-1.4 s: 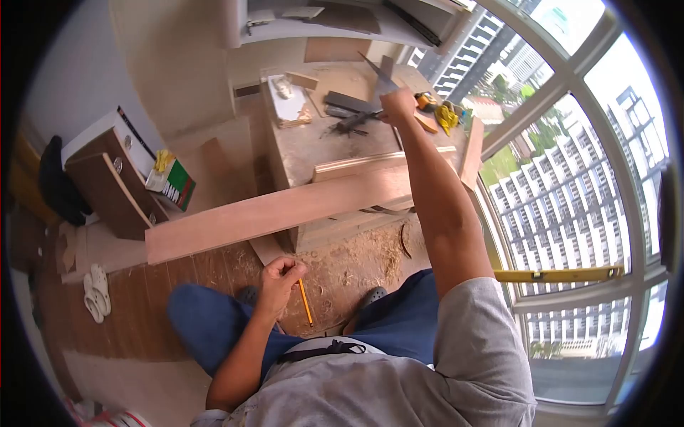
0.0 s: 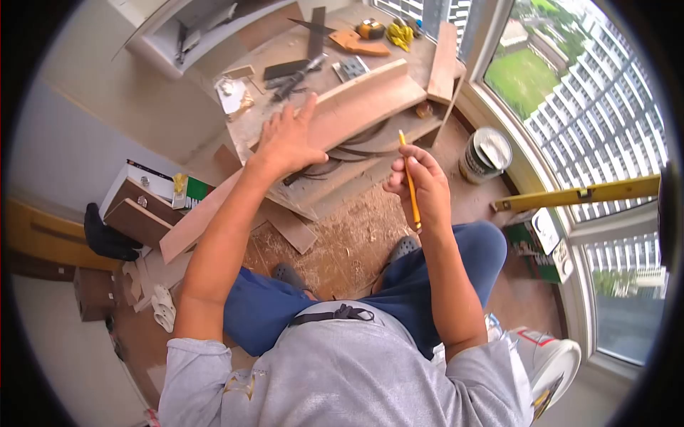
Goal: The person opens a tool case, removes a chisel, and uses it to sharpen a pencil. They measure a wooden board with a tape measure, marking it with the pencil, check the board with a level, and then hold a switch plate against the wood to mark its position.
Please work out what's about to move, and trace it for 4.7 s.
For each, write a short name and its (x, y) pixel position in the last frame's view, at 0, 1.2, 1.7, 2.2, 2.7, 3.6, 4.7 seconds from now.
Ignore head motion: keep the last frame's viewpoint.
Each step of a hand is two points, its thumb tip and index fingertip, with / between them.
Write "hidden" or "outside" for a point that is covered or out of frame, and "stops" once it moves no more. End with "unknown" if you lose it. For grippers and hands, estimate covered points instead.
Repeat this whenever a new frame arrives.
long wooden board with raised edge strip: (305, 133) (249, 182) (251, 190) (243, 202) (253, 186) (255, 166) (238, 178)
yellow pencil: (410, 181) (337, 57) outside (296, 9) (326, 25) (384, 12) (328, 98)
gray switch plate: (349, 69) (348, 73) (257, 16) (205, 29) (215, 34) stops
left hand: (321, 154)/(310, 93) (304, 172)/(278, 111) (282, 157)/(267, 118) (275, 151)/(267, 120) (281, 159)/(269, 118) (282, 181)/(261, 120) (203, 193)/(227, 183)
right hand: (415, 155)/(403, 143) (334, 70)/(354, 53) (271, 9)/(288, 11) (207, 38)/(224, 24) (325, 38)/(345, 41) (384, 26)/(386, 18) (340, 100)/(331, 86)

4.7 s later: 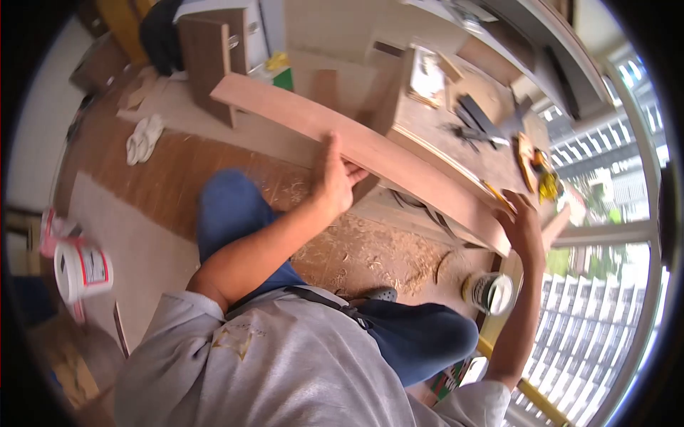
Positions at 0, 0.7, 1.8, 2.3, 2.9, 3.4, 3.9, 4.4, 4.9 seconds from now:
long wooden board with raised edge strip: (369, 149) (385, 207) (490, 156) (478, 188) stops
yellow pencil: (497, 195) (451, 363) (494, 216) (577, 174) (515, 226) (387, 299) (412, 303) (460, 311) (469, 306)
yellow and black tape measure: (541, 161) (541, 161) (541, 161) (541, 161) (476, 216) (375, 281) (340, 294) (321, 274) (329, 252)
left hand: (332, 128)/(352, 138) (359, 152)/(378, 154) (491, 118)/(487, 111) (417, 174)/(422, 156) (415, 217)/(421, 187) (420, 263)/(417, 275) (393, 293)/(384, 295) (376, 294)/(368, 293) (379, 264)/(368, 266)
right hand: (502, 209)/(507, 192) (437, 367)/(448, 364) (487, 233)/(492, 240) (564, 173)/(563, 176) (575, 157)/(582, 158) (383, 311)/(415, 297) (391, 311)/(387, 300) (443, 310)/(441, 307) (457, 300)/(455, 291)

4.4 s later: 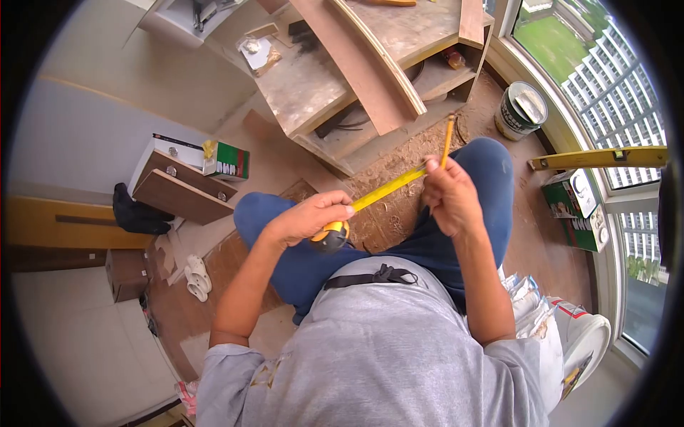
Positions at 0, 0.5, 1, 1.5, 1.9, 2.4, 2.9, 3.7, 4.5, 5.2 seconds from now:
yellow pencil: (447, 144) (453, 132) (483, 95) (472, 114) (466, 128) (480, 115) (477, 136) (448, 143) (438, 139) (431, 147)
yellow and black tape measure: (331, 235) (317, 214) (317, 181) (330, 181) (329, 179) (325, 182) (324, 182) (319, 176) (316, 176) (346, 164)
left hand: (353, 206)/(353, 212) (330, 184)/(328, 194) (323, 151)/(317, 157) (328, 159)/(321, 161) (329, 159)/(320, 162) (333, 160)/(323, 163) (332, 160)/(324, 156) (323, 150)/(315, 150) (327, 145)/(318, 149) (355, 129)/(340, 140)
right hand: (429, 160)/(427, 160) (431, 138)/(427, 135) (456, 102)/(454, 97) (473, 95)/(445, 102) (438, 112)/(428, 115) (454, 101)/(444, 99) (447, 123)/(439, 118) (418, 129)/(412, 121) (410, 126)/(404, 119) (404, 128)/(395, 121)

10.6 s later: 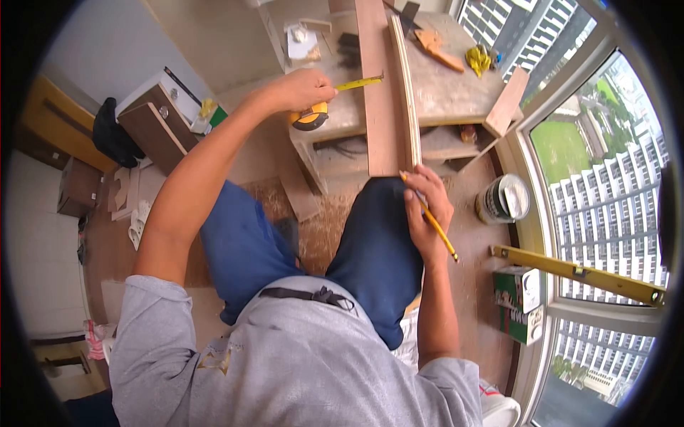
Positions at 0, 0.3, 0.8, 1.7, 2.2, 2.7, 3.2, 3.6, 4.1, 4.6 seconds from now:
yellow pencil: (431, 218) (428, 215) (457, 170) (413, 43) (408, 41) (403, 41) (403, 43) (430, 43) (403, 47) (393, 50)
yellow and black tape measure: (309, 115) (316, 66) (324, 46) stops
left hand: (334, 90)/(320, 98) (340, 46)/(327, 54) (347, 32)/(336, 37) (350, 28)/(335, 33) (348, 30)/(337, 34) (349, 31)/(338, 34) (348, 31)/(337, 35) (348, 31)/(337, 35) (360, 33)/(339, 36) (369, 34)/(337, 36)
right hand: (411, 187)/(410, 175) (409, 189)/(408, 176) (429, 142)/(429, 134) (390, 32)/(387, 27) (389, 34)/(385, 28) (388, 35)/(386, 28) (387, 34)/(385, 30) (411, 24)/(404, 24) (388, 39)/(385, 32) (384, 41)/(381, 32)

